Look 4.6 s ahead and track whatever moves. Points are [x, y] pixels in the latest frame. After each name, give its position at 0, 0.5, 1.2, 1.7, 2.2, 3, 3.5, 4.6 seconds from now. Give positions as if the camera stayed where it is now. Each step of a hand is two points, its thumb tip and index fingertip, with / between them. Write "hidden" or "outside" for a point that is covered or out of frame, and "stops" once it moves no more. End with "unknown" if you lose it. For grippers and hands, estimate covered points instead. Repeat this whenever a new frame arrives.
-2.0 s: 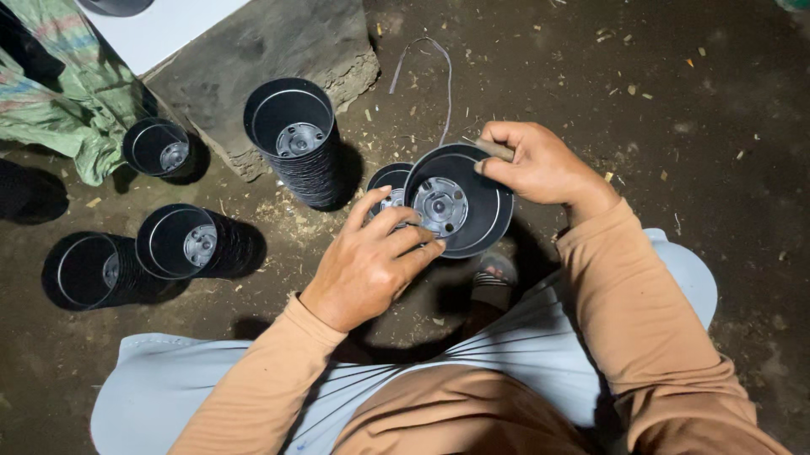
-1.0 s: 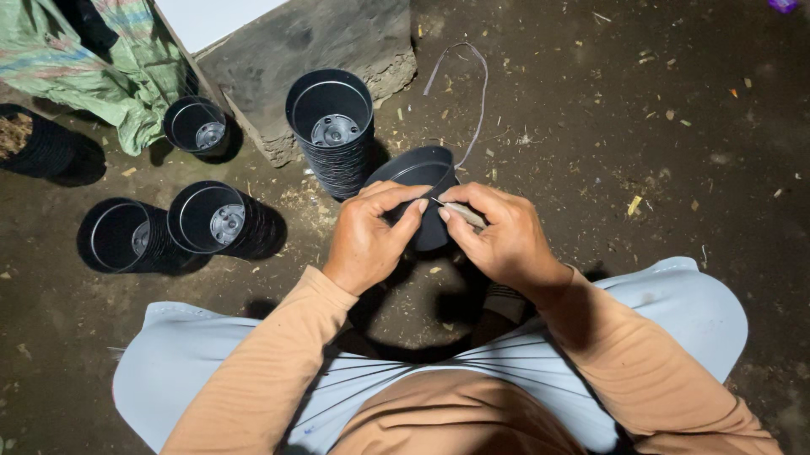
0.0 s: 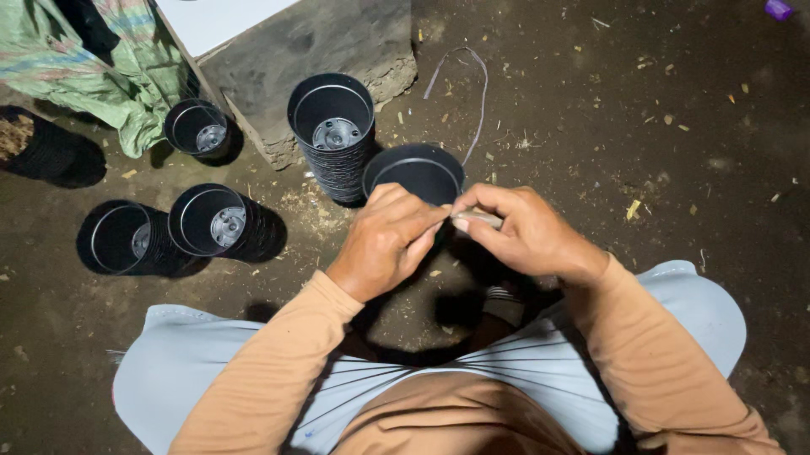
small wooden-handled awl: [478, 219] [495, 154] [524, 168] [509, 171] [461, 218] [458, 224] [486, 216] [494, 204]
black plastic plant pot: [414, 187] [401, 168] [494, 223] [434, 199] [420, 206] [411, 201] [413, 173] [333, 111]
left hand: [435, 230]/[444, 212] [431, 230]/[441, 204] [463, 282]/[477, 268] [430, 223]/[430, 214] [419, 214]/[425, 199] [427, 228]/[430, 214] [426, 226]/[438, 205] [432, 241]/[431, 239]
right hand: [464, 226]/[460, 219] [490, 163]/[488, 170] [509, 184]/[510, 177] [493, 171]/[489, 157] [445, 219]/[446, 205] [444, 227]/[450, 214] [476, 223]/[464, 212] [478, 208]/[478, 200]

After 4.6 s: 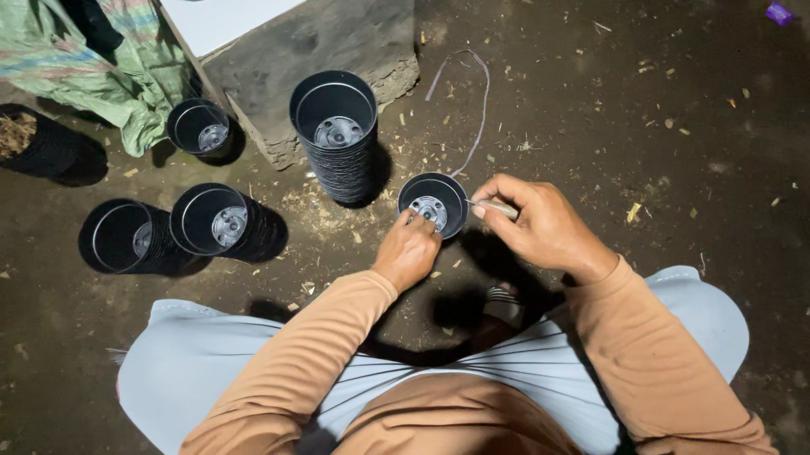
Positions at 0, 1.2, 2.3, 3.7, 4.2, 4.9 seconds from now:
small wooden-handled awl: [496, 207] [478, 210] [479, 213] [527, 163] [530, 153] [462, 218]
black plastic plant pot: [433, 206] [433, 206] [434, 212] [479, 206] [463, 200] [420, 203]
left hand: [434, 243]/[432, 241] [432, 207]/[438, 190] [436, 212]/[442, 197] [468, 273]/[473, 241] [442, 248]/[454, 237] [424, 212]/[428, 197]
right hand: [480, 211]/[480, 203] [460, 210]/[461, 199] [462, 213]/[463, 202] [509, 180]/[516, 178] [505, 159]/[512, 155] [447, 219]/[446, 204]

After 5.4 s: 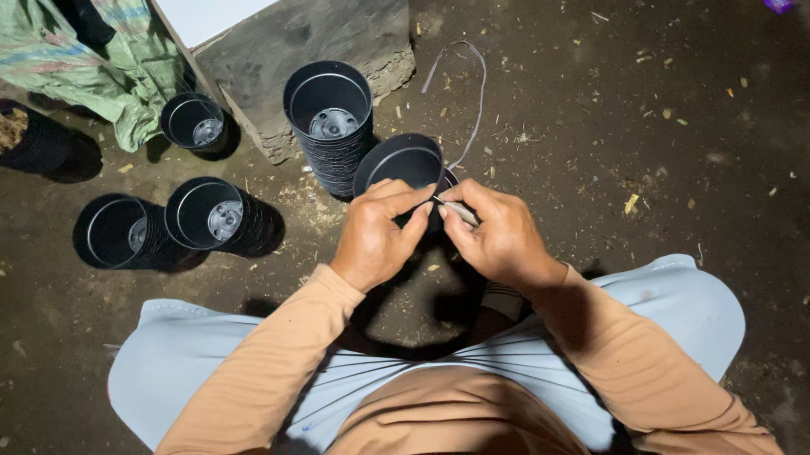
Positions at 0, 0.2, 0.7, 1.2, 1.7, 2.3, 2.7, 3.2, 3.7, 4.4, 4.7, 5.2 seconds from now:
small wooden-handled awl: [459, 211] [457, 215] [482, 215] [497, 175] [523, 161] [515, 151] [463, 210] [459, 211] [458, 218] [519, 195] [488, 201] [499, 185]
black plastic plant pot: [404, 179] [400, 184] [411, 182] [419, 177] [493, 216] [467, 199] [418, 192] [417, 196] [408, 190] [358, 118] [315, 63] [329, 98]
left hand: [425, 209]/[432, 190] [430, 220]/[438, 198] [439, 236]/[453, 209] [450, 238]/[461, 209] [463, 277]/[477, 257] [445, 261]/[459, 247] [418, 201]/[422, 187] [422, 205]/[426, 190] [424, 217]/[432, 199] [367, 166]/[380, 138] [341, 120]/[343, 88] [422, 232]/[423, 230]
right hand: [445, 213]/[447, 202] [443, 217]/[446, 202] [470, 224]/[462, 218] [473, 177]/[471, 177] [508, 176]/[506, 168] [495, 156]/[496, 151] [447, 213]/[447, 198] [444, 215]/[444, 200] [443, 221]/[446, 209] [501, 200]/[494, 190] [471, 209]/[471, 197] [483, 190]/[485, 177]

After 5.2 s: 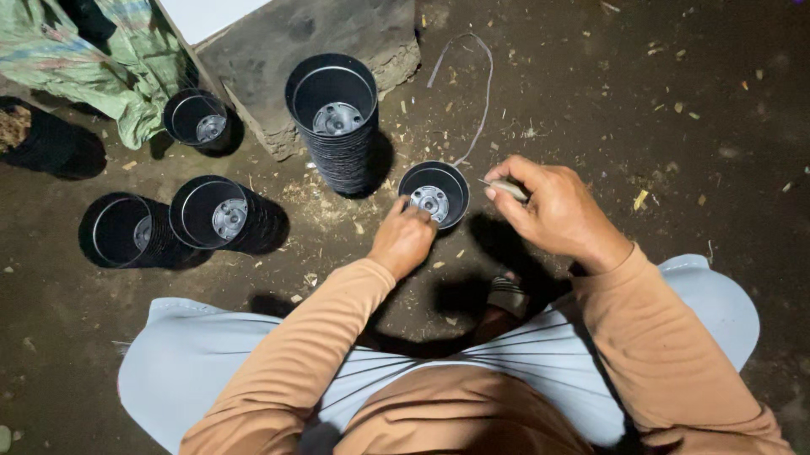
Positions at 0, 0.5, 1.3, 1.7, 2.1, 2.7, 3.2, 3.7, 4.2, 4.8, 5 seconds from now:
small wooden-handled awl: [508, 188] [510, 185] [485, 196] [481, 200] [480, 205] [501, 200] [526, 155] [534, 156] [474, 210] [473, 215] [470, 217]
black plastic plant pot: [434, 195] [433, 184] [432, 171] [436, 187] [432, 191] [414, 159] [484, 192] [505, 209] [433, 197] [428, 200] [423, 187]
left hand: [427, 232]/[428, 230] [436, 218]/[439, 211] [430, 184]/[431, 176] [435, 192]/[440, 178] [441, 200]/[444, 187] [424, 196]/[433, 183] [487, 263]/[492, 228] [463, 264]/[476, 253] [431, 203]/[437, 187] [434, 208]/[438, 193] [437, 215]/[444, 198]
right hand: [490, 193]/[493, 180] [495, 184]/[500, 173] [471, 197]/[468, 184] [464, 200]/[464, 185] [464, 203]/[466, 191] [489, 204]/[473, 194] [503, 168]/[504, 164] [514, 170]/[519, 169] [456, 209]/[458, 192] [455, 217]/[455, 201] [454, 220]/[459, 206]

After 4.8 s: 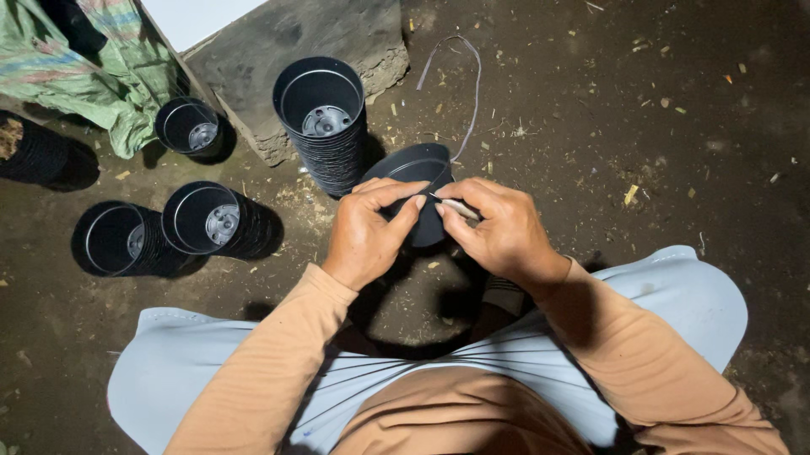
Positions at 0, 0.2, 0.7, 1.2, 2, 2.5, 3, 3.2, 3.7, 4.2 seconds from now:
small wooden-handled awl: [459, 209] [457, 210] [470, 209] [490, 167] [515, 146] [456, 207] [455, 208] [456, 214] [462, 206] [502, 187]
black plastic plant pot: [411, 192] [406, 180] [408, 182] [423, 171] [473, 197] [417, 200] [415, 205] [410, 200] [405, 175] [300, 26]
left hand: [421, 203]/[424, 188] [425, 210]/[431, 192] [429, 220]/[439, 202] [456, 231]/[465, 207] [445, 255]/[458, 245] [416, 203]/[420, 190] [417, 205]/[421, 193] [420, 209]/[426, 197] [423, 213]/[431, 197] [336, 113]/[346, 89]
right hand: [442, 211]/[442, 195] [442, 214]/[445, 200] [456, 220]/[454, 206] [465, 173]/[469, 169] [496, 155]/[496, 150] [439, 211]/[441, 195] [439, 212]/[440, 198] [439, 215]/[442, 201] [448, 212]/[448, 199] [484, 192]/[482, 180]

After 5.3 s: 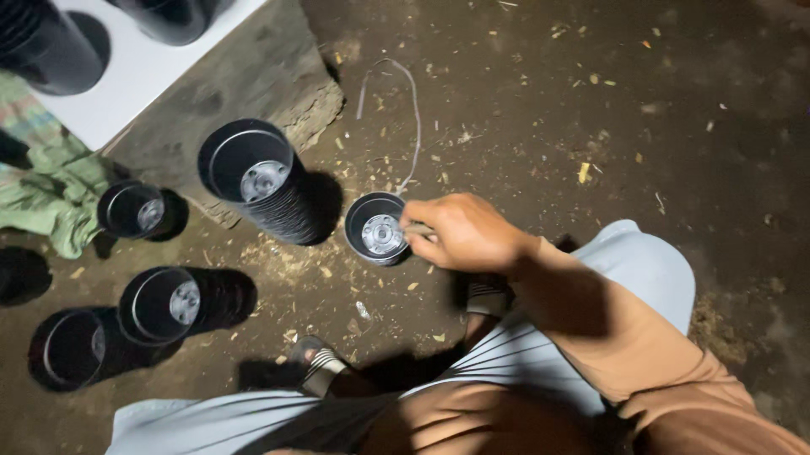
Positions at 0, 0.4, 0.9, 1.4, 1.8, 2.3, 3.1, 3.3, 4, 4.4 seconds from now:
small wooden-handled awl: [419, 229] [413, 232] [411, 231] [410, 229] [454, 178] [444, 189] [416, 222] [413, 225] [409, 230] [423, 225]
black plastic plant pot: [378, 226] [378, 226] [378, 226] [378, 226] [378, 226] [384, 226] [374, 225] [377, 229] [356, 217] [352, 219]
left hand: [414, 301]/[402, 270] [441, 306]/[429, 278] [445, 311]/[431, 282] [446, 289]/[432, 262] [427, 237]/[412, 220] [391, 263]/[394, 261] [369, 228]/[368, 210] [371, 230]/[371, 212] [380, 240]/[383, 224] [375, 244]/[379, 230]
right hand: [410, 240]/[407, 227] [408, 245]/[407, 232] [410, 246]/[407, 229] [412, 244]/[410, 228] [439, 182]/[444, 168] [433, 196]/[435, 180] [398, 226]/[396, 209] [395, 230]/[393, 214] [395, 235]/[397, 219] [409, 237]/[404, 225]

